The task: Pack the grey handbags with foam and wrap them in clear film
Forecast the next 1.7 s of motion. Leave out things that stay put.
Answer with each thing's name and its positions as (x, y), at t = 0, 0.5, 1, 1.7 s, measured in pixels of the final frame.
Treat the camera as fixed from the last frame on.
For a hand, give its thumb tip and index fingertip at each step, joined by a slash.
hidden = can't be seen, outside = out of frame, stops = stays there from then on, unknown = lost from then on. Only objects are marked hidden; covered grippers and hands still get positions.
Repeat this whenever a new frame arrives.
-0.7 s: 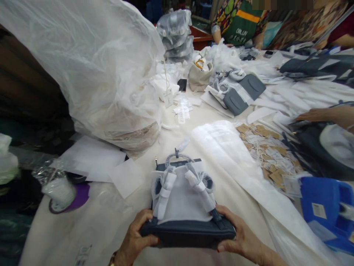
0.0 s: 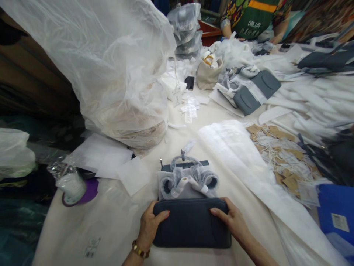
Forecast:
dark grey handbag with wrapped straps: (190, 208) (194, 212) (192, 215) (190, 213)
left hand: (168, 214)/(163, 211) (174, 197)/(159, 183) (177, 196)/(177, 188) (195, 215)/(197, 202)
right hand: (214, 212)/(216, 208) (212, 208)/(216, 201) stops

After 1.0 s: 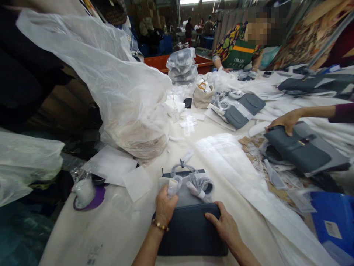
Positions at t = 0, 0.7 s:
left hand: (176, 197)/(175, 190) (192, 217)/(194, 204)

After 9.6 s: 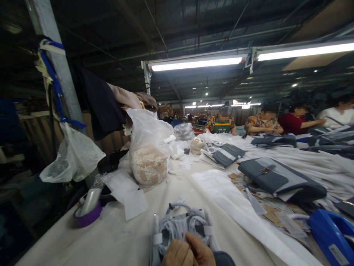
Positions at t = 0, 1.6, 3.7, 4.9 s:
dark grey handbag with wrapped straps: (185, 244) outside outside outside
translucent white wrapping strip: (178, 228) outside outside outside
left hand: (187, 251)/(192, 253) outside/(192, 265) outside outside

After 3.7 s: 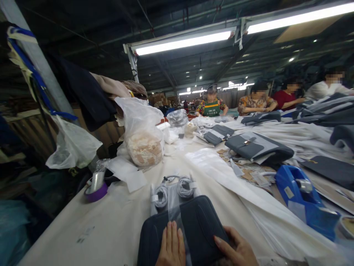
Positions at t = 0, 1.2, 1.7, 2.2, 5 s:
dark grey handbag with wrapped straps: (180, 225) (179, 216) (182, 223) stops
translucent white wrapping strip: (175, 218) (177, 218) (178, 219) (177, 216) (181, 221)
left hand: (177, 245)/(181, 231) (172, 249)/(179, 220) (182, 253)/(183, 227) (182, 252)/(183, 229) outside/(188, 248)

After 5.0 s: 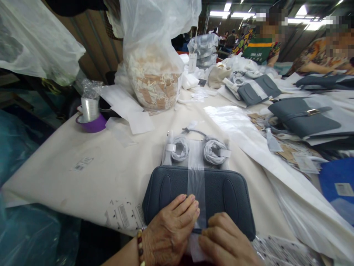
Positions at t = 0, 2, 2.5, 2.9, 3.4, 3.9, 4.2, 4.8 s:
translucent white wrapping strip: (196, 185) hidden hidden (198, 184) (195, 176) (196, 181) (196, 183) hidden

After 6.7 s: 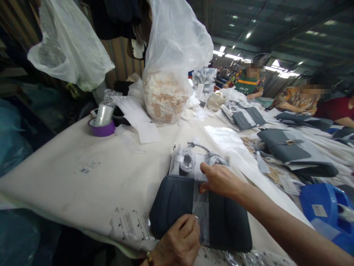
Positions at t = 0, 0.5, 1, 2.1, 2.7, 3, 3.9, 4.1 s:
translucent white wrapping strip: (201, 201) (187, 183) stops
white and brown hang tag with string: hidden hidden hidden (343, 184) outside outside outside outside
left hand: (198, 240)/(199, 239) (177, 219)/(179, 206) (179, 178)/(172, 169) (281, 171)/(278, 175) (344, 224)/(339, 207) outside/(348, 227) (353, 195)/(345, 204) outside

